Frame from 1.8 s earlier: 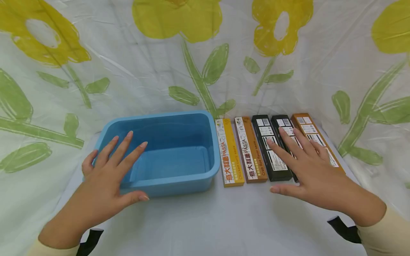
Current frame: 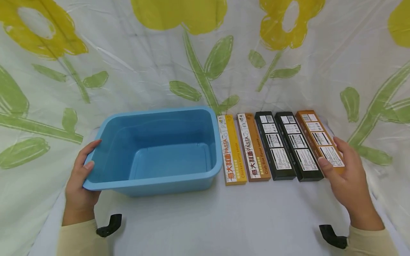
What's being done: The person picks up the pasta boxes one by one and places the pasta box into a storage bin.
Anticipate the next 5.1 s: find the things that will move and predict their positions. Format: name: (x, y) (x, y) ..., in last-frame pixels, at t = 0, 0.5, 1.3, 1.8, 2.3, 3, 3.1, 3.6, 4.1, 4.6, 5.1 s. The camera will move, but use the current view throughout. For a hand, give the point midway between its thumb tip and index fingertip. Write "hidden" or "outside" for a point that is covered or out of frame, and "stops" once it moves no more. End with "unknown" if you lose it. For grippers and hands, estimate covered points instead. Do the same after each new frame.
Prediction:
orange pasta box: (320, 139) (320, 139) (320, 139) (323, 141) (323, 141) (324, 141) (325, 141) (328, 138) (330, 138) (331, 136) (327, 132)
right hand: (326, 147) (332, 152) (343, 157) (338, 161) (335, 165) (336, 163) (336, 162) (343, 160) (347, 160) (349, 158) (344, 156)

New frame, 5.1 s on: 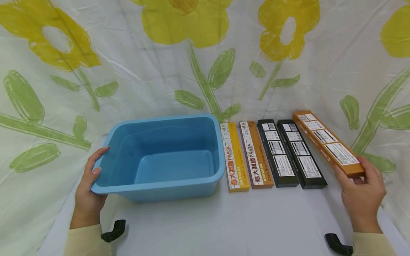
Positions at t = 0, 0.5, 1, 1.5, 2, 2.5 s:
orange pasta box: (325, 137) (316, 134) (303, 133) (290, 134) (275, 137) (257, 144)
right hand: (346, 162) (339, 161) (329, 163) (320, 165) (312, 170) (299, 175)

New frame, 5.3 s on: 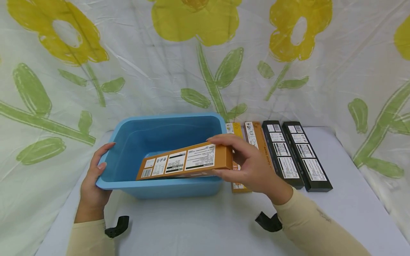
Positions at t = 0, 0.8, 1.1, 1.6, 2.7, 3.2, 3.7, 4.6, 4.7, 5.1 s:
orange pasta box: (177, 162) (179, 168) (171, 170) (163, 171) (163, 173) (177, 175) stops
right hand: (211, 158) (192, 156) (187, 161) (179, 162) (176, 165) (176, 164) (181, 160) (211, 149) (215, 149) (237, 146)

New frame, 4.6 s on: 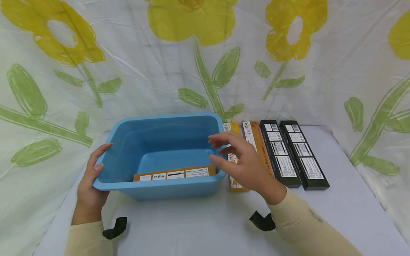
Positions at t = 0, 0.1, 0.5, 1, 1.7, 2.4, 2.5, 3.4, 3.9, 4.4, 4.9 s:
right hand: (208, 149) (212, 149) (235, 146) (246, 148) (257, 151) (274, 155) (276, 155) (291, 156) (300, 159) (310, 162) (319, 163)

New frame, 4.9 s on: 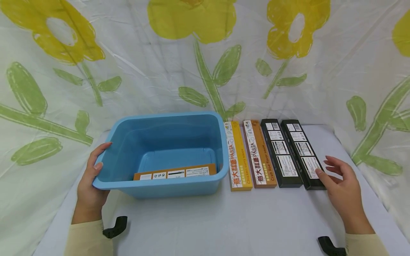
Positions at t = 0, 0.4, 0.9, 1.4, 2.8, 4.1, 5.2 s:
black pasta box: (304, 149) (304, 149) (304, 149) (303, 149) (305, 144) (310, 142) (312, 142)
right hand: (321, 163) (319, 166) (312, 170) (310, 172) (319, 168) (327, 164) (328, 164)

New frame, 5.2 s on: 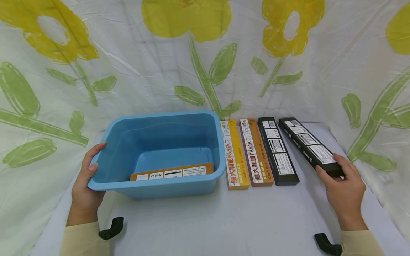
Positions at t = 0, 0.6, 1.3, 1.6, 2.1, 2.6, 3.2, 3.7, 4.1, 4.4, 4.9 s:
black pasta box: (307, 139) (307, 138) (306, 135) (306, 134) (302, 134) (296, 134) (287, 137) (281, 136) (277, 136) (276, 135) (271, 135)
right hand: (324, 162) (325, 161) (324, 161) (324, 162) (322, 162) (317, 163) (308, 165) (305, 168) (303, 169) stops

